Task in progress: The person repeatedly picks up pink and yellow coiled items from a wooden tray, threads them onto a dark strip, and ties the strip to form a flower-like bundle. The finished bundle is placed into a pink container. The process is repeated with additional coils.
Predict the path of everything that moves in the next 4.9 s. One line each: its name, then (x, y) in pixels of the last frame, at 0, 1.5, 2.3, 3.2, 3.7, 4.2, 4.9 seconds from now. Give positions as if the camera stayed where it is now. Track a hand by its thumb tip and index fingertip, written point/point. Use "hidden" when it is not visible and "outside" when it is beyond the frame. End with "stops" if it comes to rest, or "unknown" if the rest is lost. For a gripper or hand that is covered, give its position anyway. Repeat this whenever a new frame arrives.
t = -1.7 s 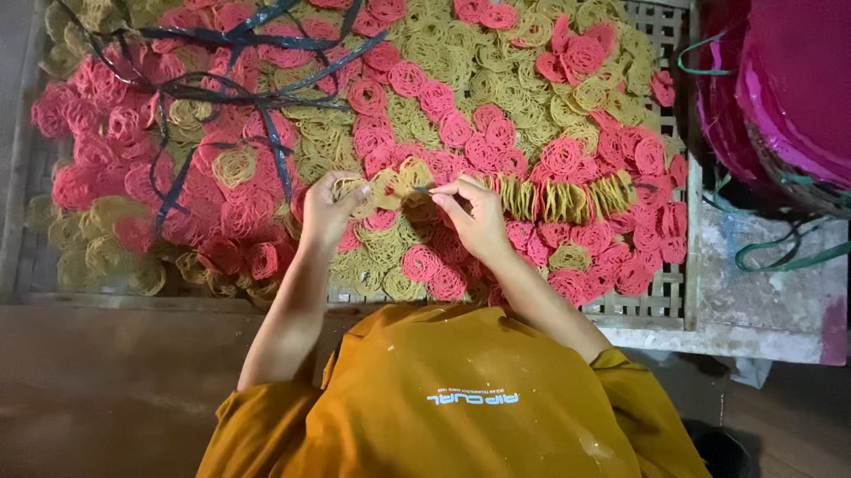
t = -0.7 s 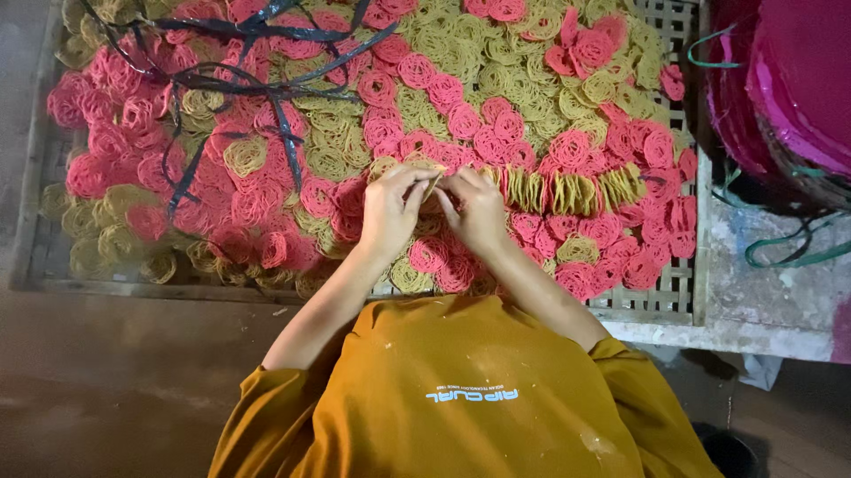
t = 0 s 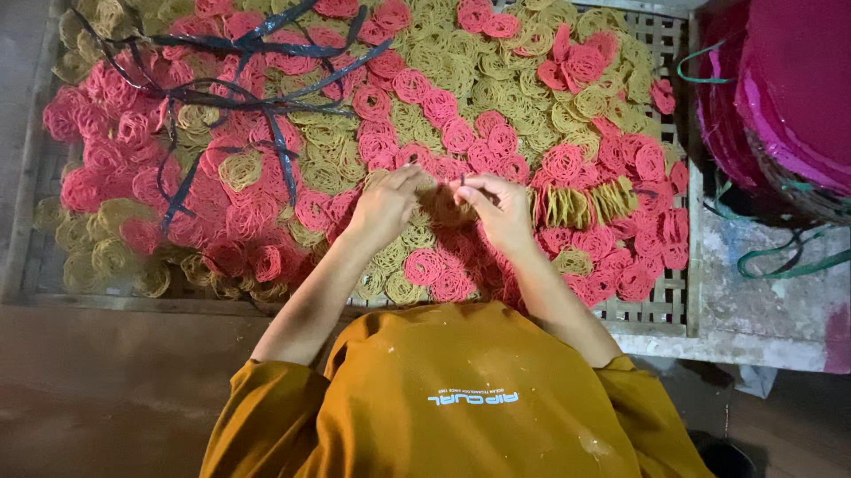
yellow coil: hidden (420, 184) (434, 192) (446, 200) hidden hidden hidden
left hand: (415, 201)/(428, 172) (407, 194)/(408, 171) (429, 192)/(432, 172) (425, 197)/(433, 174) (442, 202)/(439, 196) (348, 170)/(350, 150) (412, 181)/(415, 175)
right hand: (460, 191)/(453, 182) (434, 196)/(440, 192) (439, 193)/(438, 185) (454, 195)/(451, 192) (453, 211)/(448, 192) (450, 209)/(444, 199) (438, 201)/(443, 198)

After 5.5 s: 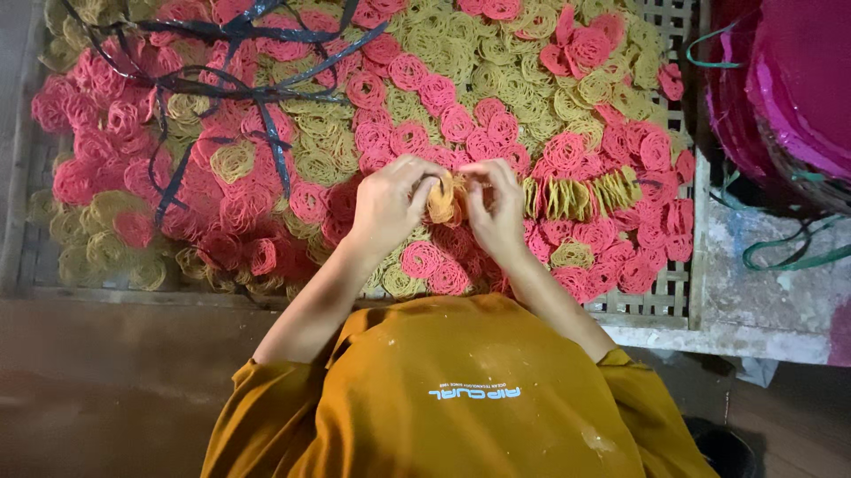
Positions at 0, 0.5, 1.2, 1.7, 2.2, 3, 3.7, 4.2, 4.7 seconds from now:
yellow coil: (441, 197) (464, 187) hidden hidden hidden hidden hidden hidden hidden
yellow coil: hidden hidden (426, 175) (433, 180) (431, 180) (440, 182) (436, 192) (441, 198) (450, 201)
left hand: (432, 181)/(437, 175) (412, 191)/(437, 159) (413, 181)/(422, 175) (422, 185)/(426, 173) (422, 181)/(428, 175) (426, 190)/(433, 170) (430, 186)/(439, 174) (429, 195)/(437, 186) (437, 202)/(437, 190)
right hand: (473, 177)/(461, 169) (493, 176)/(490, 176) (438, 185)/(445, 181) (444, 184)/(448, 180) (449, 183)/(453, 184) (451, 184)/(457, 184) (446, 192)/(450, 190) (446, 196)/(448, 194) (455, 194)/(454, 190)

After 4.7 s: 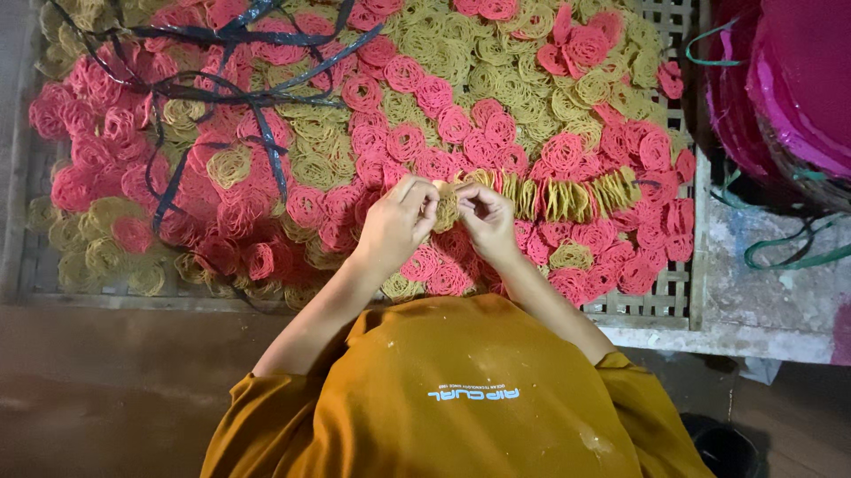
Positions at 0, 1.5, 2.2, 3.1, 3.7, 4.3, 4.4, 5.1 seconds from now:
yellow coil: hidden (422, 180) (436, 198) hidden hidden hidden hidden hidden
yellow coil: hidden hidden hidden hidden hidden (406, 176) (411, 176) (431, 206)
left hand: (433, 207)/(433, 195) (407, 188)/(409, 166) (418, 177)/(418, 176) (324, 174)/(310, 142) (327, 181)/(297, 142) (389, 177)/(398, 154) (397, 180)/(406, 156) (418, 199)/(433, 187)
right hand: (451, 199)/(450, 195) (432, 190)/(443, 190) (473, 161)/(464, 160) (429, 205)/(421, 196) (428, 206)/(426, 201) (422, 195)/(424, 188) (423, 195)/(426, 191) (446, 192)/(438, 182)

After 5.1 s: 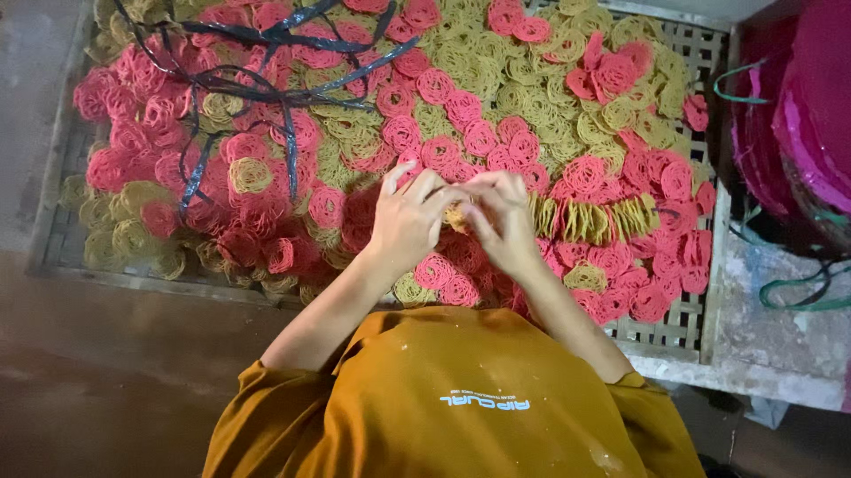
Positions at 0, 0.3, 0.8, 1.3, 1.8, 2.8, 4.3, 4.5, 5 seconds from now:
yellow coil: hidden hidden hidden (436, 176) (454, 199) hidden hidden hidden hidden
yellow coil: hidden hidden hidden hidden hidden (370, 161) (451, 202) stops
left hand: (443, 208)/(459, 197) (401, 144)/(399, 128) (370, 119)/(357, 106) (420, 180)/(417, 172) (444, 196)/(458, 189) (371, 162)/(358, 150) (436, 205)/(451, 184) (443, 193)/(450, 185) (440, 198)/(454, 183)

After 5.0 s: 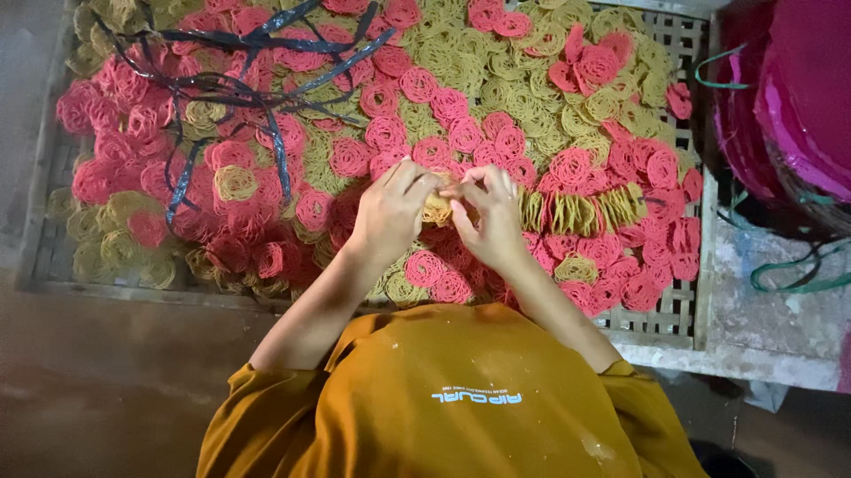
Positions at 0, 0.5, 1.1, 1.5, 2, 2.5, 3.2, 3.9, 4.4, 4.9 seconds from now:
yellow coil: hidden hidden (354, 155) (414, 189) (429, 198) (439, 206) (447, 207) hidden hidden hidden
pink coil: hidden hidden hidden hidden hidden hidden (402, 123) (432, 180) (444, 187) (440, 199)
left hand: (423, 195)/(437, 179) (333, 154)/(321, 135) (330, 136)/(338, 137) (398, 178)/(400, 174) (414, 199)/(426, 183) (424, 196)/(424, 187) (402, 129)/(395, 109) (425, 190)/(423, 163) (432, 196)/(443, 179) (452, 188)/(451, 172)
right hand: (455, 205)/(452, 195) (460, 203)/(454, 200) (443, 206)/(439, 198) (431, 199)/(435, 194) (435, 201)/(441, 200) (440, 201)/(434, 186) (467, 194)/(465, 187) (452, 192)/(458, 194) (451, 193)/(454, 194) (452, 198)/(450, 193)

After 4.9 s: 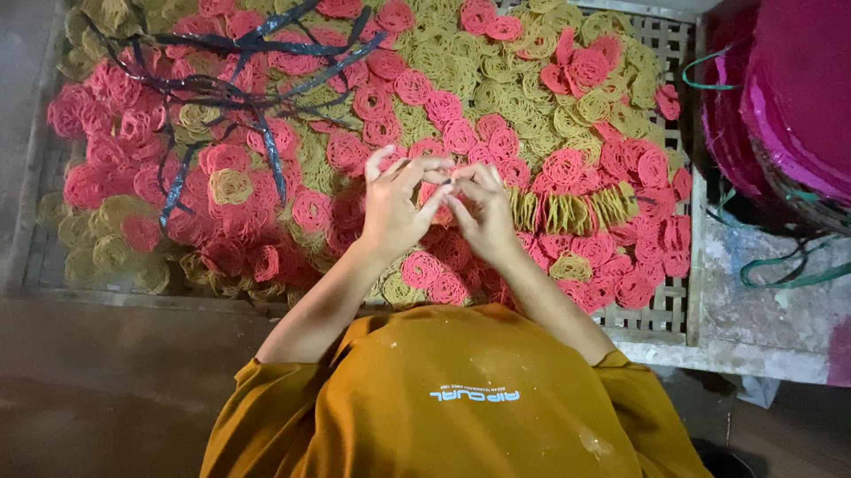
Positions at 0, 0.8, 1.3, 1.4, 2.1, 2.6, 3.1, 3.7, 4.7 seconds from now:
dark strip with threaded coils: (535, 211) (534, 208) (530, 213) (529, 213) (546, 212) (541, 210) (524, 207) (548, 184) (521, 195)
pink coil: hidden (425, 154) (429, 167) (437, 184) hidden hidden hidden hidden hidden
left hand: (448, 187)/(447, 171) (416, 147)/(424, 135) (417, 186)/(430, 161) (413, 195)/(424, 178) (442, 202)/(440, 195) (435, 210)/(442, 190) (404, 192)/(416, 190) (382, 147)/(390, 148) (384, 133)/(396, 126)
right hand: (448, 198)/(445, 193) (447, 176)/(446, 172) (433, 181)/(434, 188) (434, 188)/(436, 190) (443, 221)/(447, 203) (448, 201)/(451, 198) (654, 196)/(657, 169) (724, 201)/(719, 206) (663, 189)/(668, 186)

